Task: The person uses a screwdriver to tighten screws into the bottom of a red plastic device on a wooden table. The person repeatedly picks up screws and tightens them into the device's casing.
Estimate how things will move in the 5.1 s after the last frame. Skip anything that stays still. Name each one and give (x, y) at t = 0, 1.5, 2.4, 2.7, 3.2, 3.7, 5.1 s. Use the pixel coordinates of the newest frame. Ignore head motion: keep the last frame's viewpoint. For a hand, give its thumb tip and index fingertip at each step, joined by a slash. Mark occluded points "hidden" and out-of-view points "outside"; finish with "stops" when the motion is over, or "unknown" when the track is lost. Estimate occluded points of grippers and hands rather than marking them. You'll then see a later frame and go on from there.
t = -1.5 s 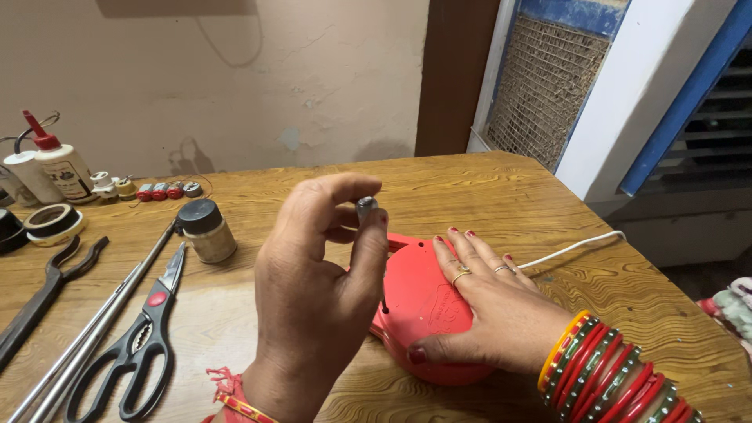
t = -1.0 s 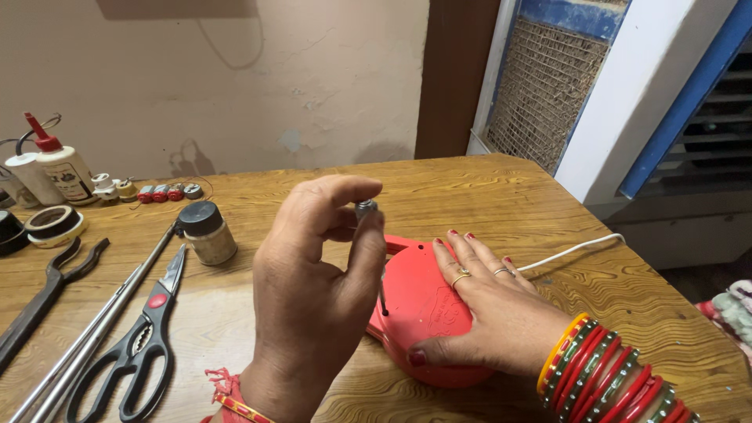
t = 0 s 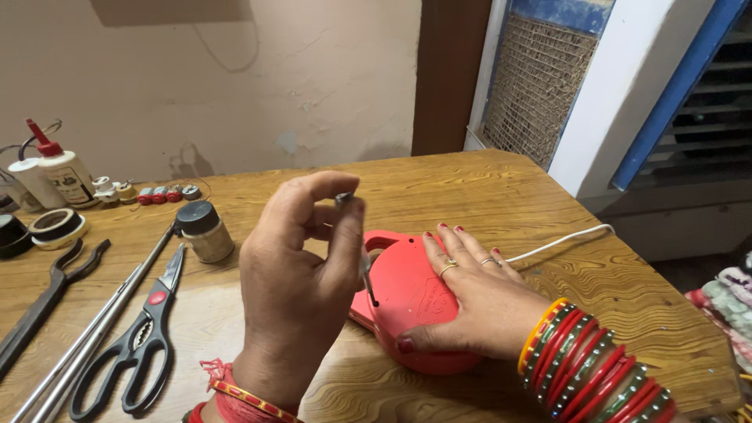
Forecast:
left hand: (359, 208)/(350, 185) (363, 210)/(358, 185) (370, 213)/(356, 196) (361, 207)/(360, 180) (372, 209)/(354, 184) (382, 212)/(352, 185) (368, 202)/(356, 184)

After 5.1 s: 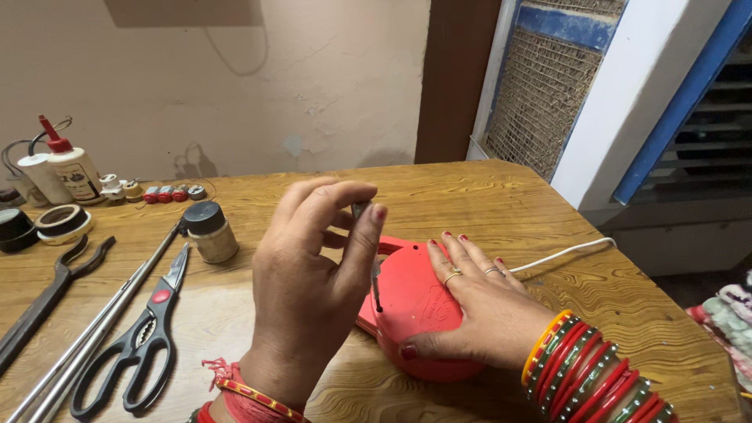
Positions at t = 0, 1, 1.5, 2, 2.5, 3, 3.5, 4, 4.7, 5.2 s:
left hand: (379, 209)/(368, 191) (392, 213)/(369, 188) (384, 211)/(366, 174) (380, 208)/(368, 185) (381, 209)/(375, 193) (393, 214)/(389, 194) (387, 213)/(387, 194) (378, 196)/(372, 172) (371, 207)/(364, 185) (373, 215)/(370, 196)

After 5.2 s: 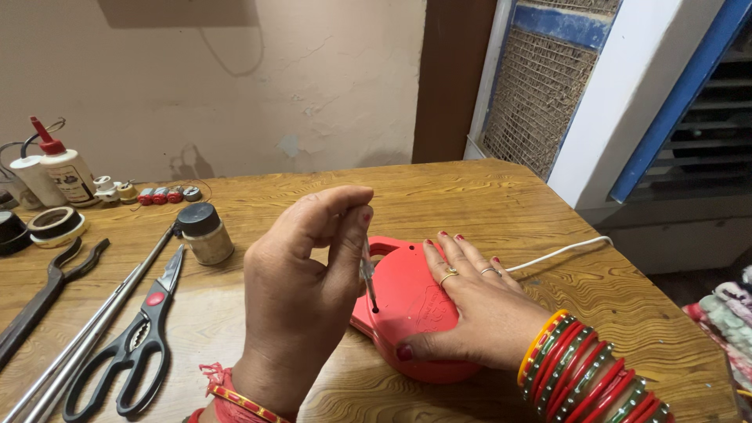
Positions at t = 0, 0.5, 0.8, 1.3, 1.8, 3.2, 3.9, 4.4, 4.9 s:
left hand: (368, 217)/(364, 197) (369, 216)/(365, 192) (358, 218)/(360, 200) (368, 214)/(358, 186) (372, 214)/(354, 180) (378, 215)/(363, 191) (364, 211)/(355, 180) (367, 216)/(354, 173) (364, 213)/(352, 183)

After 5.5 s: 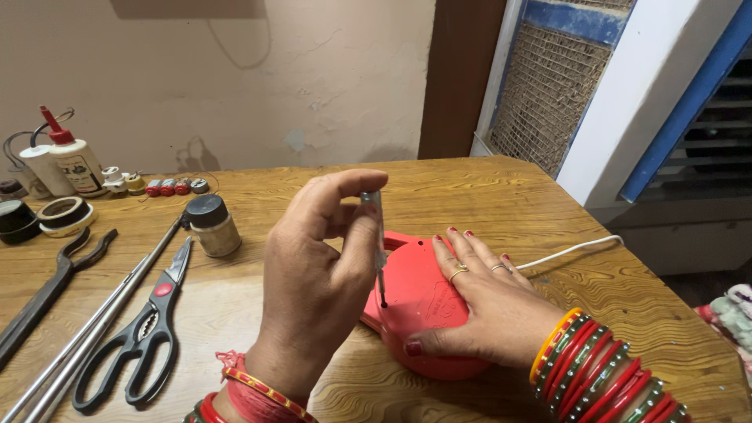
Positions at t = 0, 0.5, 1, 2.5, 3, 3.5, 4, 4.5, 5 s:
clear blue-green tester screwdriver: (378, 249) (372, 250) (375, 252) (377, 243) (242, 216) (250, 295) (269, 263) stops
left hand: (375, 208)/(378, 182) (365, 205)/(355, 167) (380, 200)/(362, 182) (392, 197)/(375, 163) (277, 209)/(250, 198) (273, 270)/(249, 257) (270, 233)/(258, 227) (290, 232)/(279, 237) (321, 245)/(315, 240)

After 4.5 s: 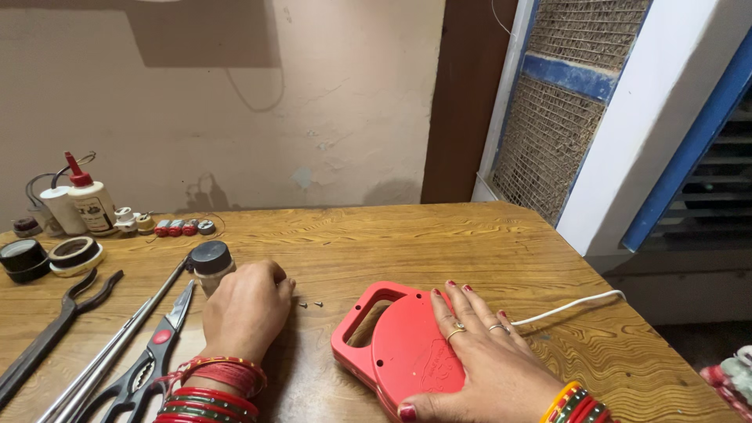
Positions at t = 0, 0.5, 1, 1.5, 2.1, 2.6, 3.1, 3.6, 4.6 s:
red plastic extension cord reel: (415, 355) (416, 353) (417, 354) (418, 354) (418, 352) (421, 351) (435, 356) (438, 360) (435, 350)
left hand: (291, 281)/(280, 285) (320, 295)/(315, 289) (317, 306)/(317, 299) (362, 295)/(349, 312) (364, 298)/(353, 320) (362, 291)/(344, 310) (373, 340)/(334, 324) (410, 386)/(376, 323) (395, 319)/(381, 323)
right hand: (410, 411)/(444, 295) (409, 409)/(444, 295) (408, 405)/(442, 297) (387, 403)/(425, 271) (396, 393)/(421, 269) (400, 371)/(429, 287) (477, 309)/(482, 275) (474, 327)/(473, 301) (473, 351)/(496, 347)

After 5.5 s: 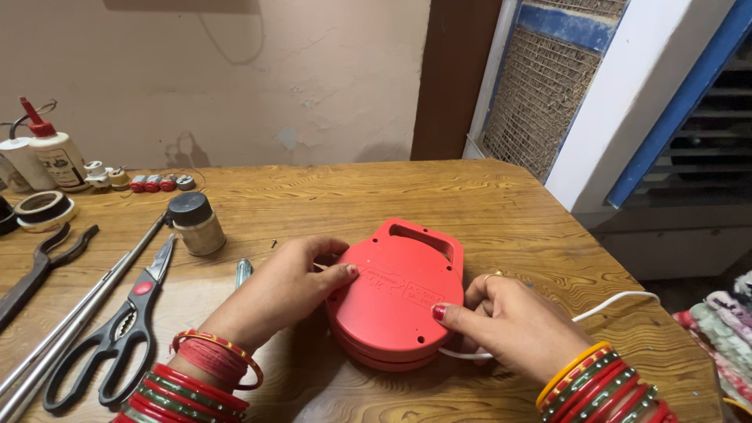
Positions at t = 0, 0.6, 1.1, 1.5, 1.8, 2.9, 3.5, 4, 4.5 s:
left hand: (358, 267)/(352, 261) (362, 270)/(346, 259) (407, 328)/(358, 253) (412, 350)/(351, 244) (411, 363)/(349, 244) (406, 366)/(353, 238) (403, 365)/(355, 238) (400, 360)/(354, 243) (407, 362)/(355, 239)
right hand: (442, 311)/(473, 320) (434, 311)/(425, 269) (439, 317)/(429, 272) (432, 316)/(429, 272) (436, 324)/(430, 272) (438, 336)/(431, 272) (463, 281)/(441, 259) (469, 248)/(462, 221) (404, 336)/(381, 259)

